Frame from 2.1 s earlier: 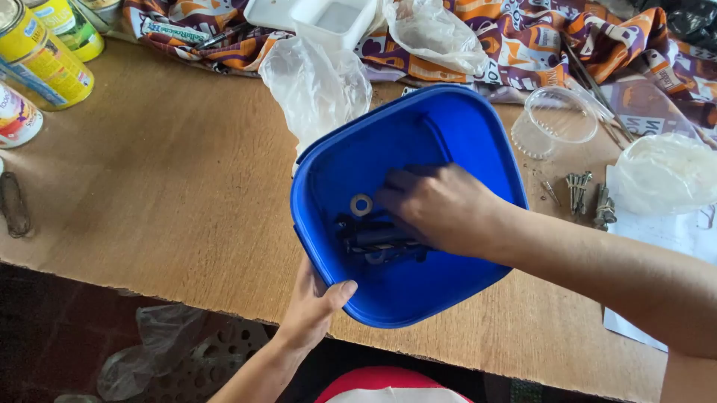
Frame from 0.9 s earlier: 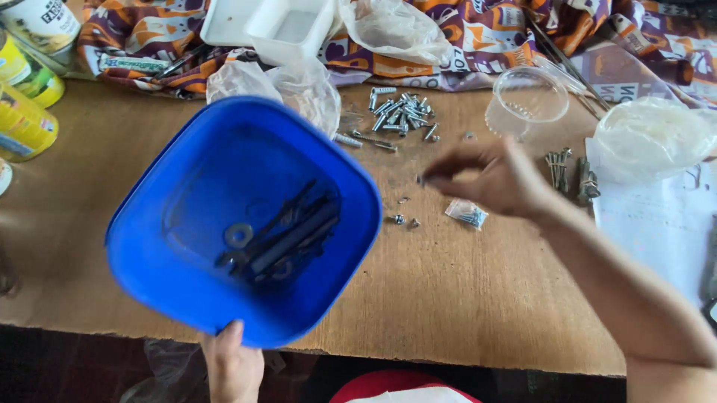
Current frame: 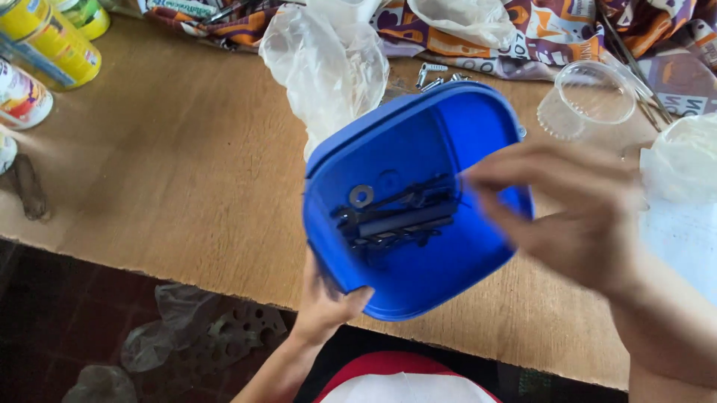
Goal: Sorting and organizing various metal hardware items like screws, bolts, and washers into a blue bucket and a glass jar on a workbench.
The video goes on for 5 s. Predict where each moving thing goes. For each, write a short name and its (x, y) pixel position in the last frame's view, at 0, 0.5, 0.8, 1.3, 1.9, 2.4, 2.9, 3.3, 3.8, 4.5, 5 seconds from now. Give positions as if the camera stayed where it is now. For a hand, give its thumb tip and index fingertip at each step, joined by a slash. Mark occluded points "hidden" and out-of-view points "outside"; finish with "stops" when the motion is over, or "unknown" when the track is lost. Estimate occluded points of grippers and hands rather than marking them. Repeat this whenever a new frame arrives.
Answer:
blue plastic bucket: (417, 201) (436, 205) (417, 197) (359, 205) (380, 197) (385, 198) (394, 198) (396, 200) (392, 207) (370, 205) (372, 208)
gray metal bar: (404, 219) (408, 223) (411, 225) (372, 218) (366, 224) (376, 209) (387, 192) (396, 177) (404, 180) (394, 184) (394, 187)
dark open-end wrench: (384, 206) (392, 207) (396, 208) (346, 205) (354, 207) (347, 177) (370, 160) (375, 171) (381, 171) (372, 182) (371, 182)
dark twist drill bit: (398, 234) (406, 235) (410, 236) (368, 233) (360, 239) hidden hidden hidden hidden (381, 184) (381, 186)
large flat metal washer: (361, 196) hidden hidden hidden hidden (340, 227) (356, 243) hidden hidden (522, 122) (517, 125)
large flat metal washer: hidden hidden hidden hidden hidden (358, 252) (371, 260) (370, 263) (437, 203) (522, 126) (516, 128)
left hand: (372, 291)/(339, 210) (390, 287)/(351, 209) (373, 282)/(346, 210) (325, 308)/(315, 278) (345, 292)/(310, 231) (344, 291)/(317, 217) (350, 278)/(335, 224) (351, 283)/(334, 224) (349, 277)/(335, 227) (339, 274)/(321, 226) (338, 276)/(318, 224)
right hand: (471, 183)/(466, 177) (371, 222)/(365, 219) (391, 169)/(391, 164) (495, 180)/(492, 178) (394, 233)/(390, 219) (377, 191)/(366, 167) (367, 232)/(355, 216) (368, 243)/(360, 234) (368, 256)/(371, 259) (512, 125)/(510, 114) (543, 120)/(512, 113)

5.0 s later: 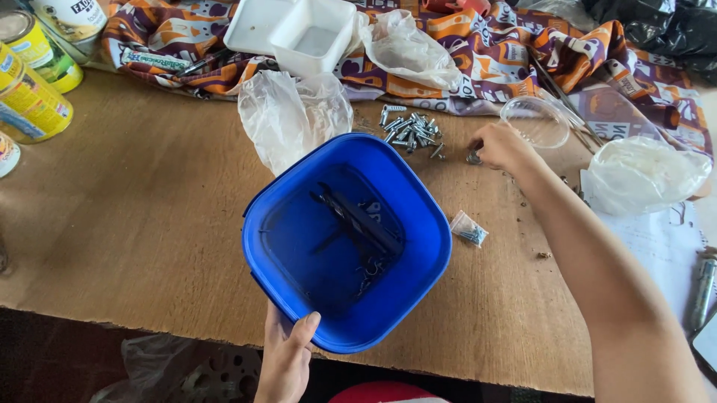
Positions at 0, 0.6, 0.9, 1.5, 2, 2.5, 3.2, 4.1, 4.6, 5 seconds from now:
blue plastic bucket: (346, 242) (347, 239) (356, 237) (357, 245) (307, 237) (324, 242) (313, 244) (317, 250) (306, 248) (303, 244)
gray metal bar: (365, 221) (359, 218) (356, 211) (365, 219) (329, 221) (340, 222) (308, 224) (311, 210) (277, 233) (267, 236)
dark open-end wrench: (344, 217) (337, 217) (337, 207) (345, 217) (306, 223) (316, 225) (294, 230) (297, 225) (273, 243) hidden
dark twist drill bit: (353, 221) (347, 221) (346, 212) (353, 220) (314, 221) (325, 224) (302, 230) (308, 220) (293, 246) (281, 267)
left hand: (317, 311)/(296, 261) (316, 314)/(293, 260) (324, 311)/(300, 259) (322, 316)/(302, 263) (289, 312)/(265, 266) (305, 319)/(275, 274) (305, 323)/(261, 275) (309, 328)/(265, 278) (292, 327)/(262, 278) (298, 327)/(264, 285)
right hand: (495, 152)/(469, 147) (474, 124)/(478, 111) (375, 270)/(367, 272) (364, 282)/(352, 284) (425, 218)/(420, 210) (421, 199)/(420, 191) (332, 252)/(338, 203) (337, 232)/(324, 209) (297, 212)/(277, 213) (327, 245)/(325, 247)

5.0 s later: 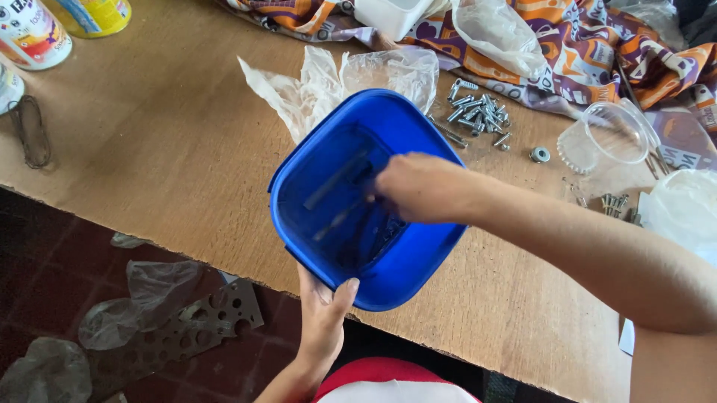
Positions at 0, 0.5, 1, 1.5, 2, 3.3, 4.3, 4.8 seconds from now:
blue plastic bucket: (369, 199) (373, 199) (371, 199) (374, 199) (375, 201) (411, 198) (406, 194) (408, 193)
gray metal bar: (334, 182) (359, 198) (364, 195) (361, 194) (364, 197) (398, 186) (370, 200) (393, 186)
dark twist drill bit: (342, 217) (349, 234) (364, 221) (361, 222) (362, 225) (391, 209) (367, 212) (385, 207)
left hand: (354, 279)/(317, 232) (353, 280)/(320, 233) (352, 278)/(320, 231) (352, 279)/(317, 229) (351, 275)/(320, 226) (355, 244)/(335, 179) (352, 247)/(339, 182) (342, 243)/(337, 181)
right hand: (387, 206)/(382, 207) (370, 248)/(382, 227) (479, 204)/(473, 194) (485, 197)/(482, 194) (418, 214)/(415, 224) (500, 222)/(499, 208) (370, 211)/(390, 200) (537, 206)/(538, 200)

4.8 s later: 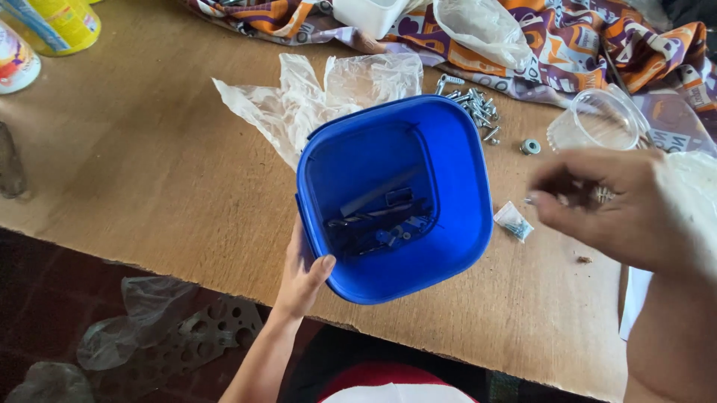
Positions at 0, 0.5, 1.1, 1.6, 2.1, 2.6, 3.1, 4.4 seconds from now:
small silver washer: (398, 232) (396, 232) (397, 232) (397, 231) (393, 238) hidden hidden (535, 155)
right hand: (526, 205)/(526, 199) (513, 201)/(516, 194) (412, 231)/(411, 238) (499, 225)/(490, 224) (427, 237)/(420, 236) (408, 222)/(400, 221) (398, 222)/(389, 220) (537, 138)/(540, 132)

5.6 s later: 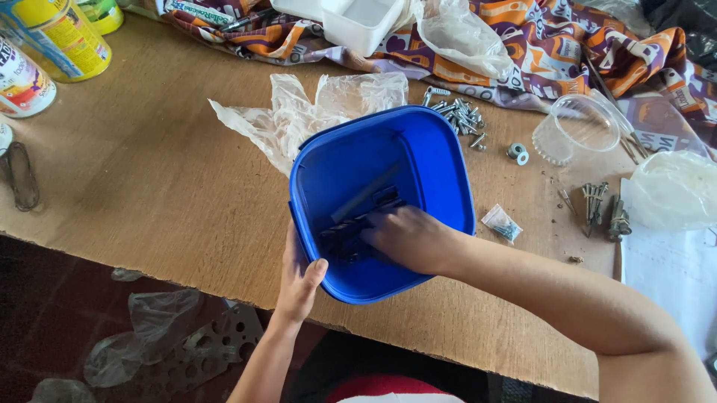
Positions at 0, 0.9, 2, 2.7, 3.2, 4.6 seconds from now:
gray metal bar: (366, 193) (368, 189) (337, 179) (366, 250) (468, 200) (647, 195)
right hand: (381, 243)/(375, 240) (472, 224)/(468, 223) (353, 189)/(343, 175) (381, 245)/(375, 245) (436, 205)/(430, 192) (636, 192)/(650, 189)

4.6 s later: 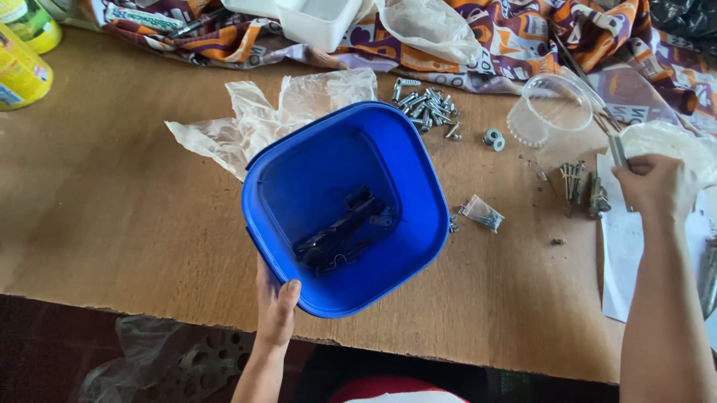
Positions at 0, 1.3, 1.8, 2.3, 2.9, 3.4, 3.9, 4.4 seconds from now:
gray metal bar: (622, 168) (610, 202) stops
right hand: (611, 167)/(624, 163) (388, 214)/(366, 192) (397, 223)/(368, 197) (432, 202)/(416, 201) (408, 228)/(403, 240) (411, 235)/(394, 245) (459, 202)/(457, 200) (413, 231)/(408, 222)

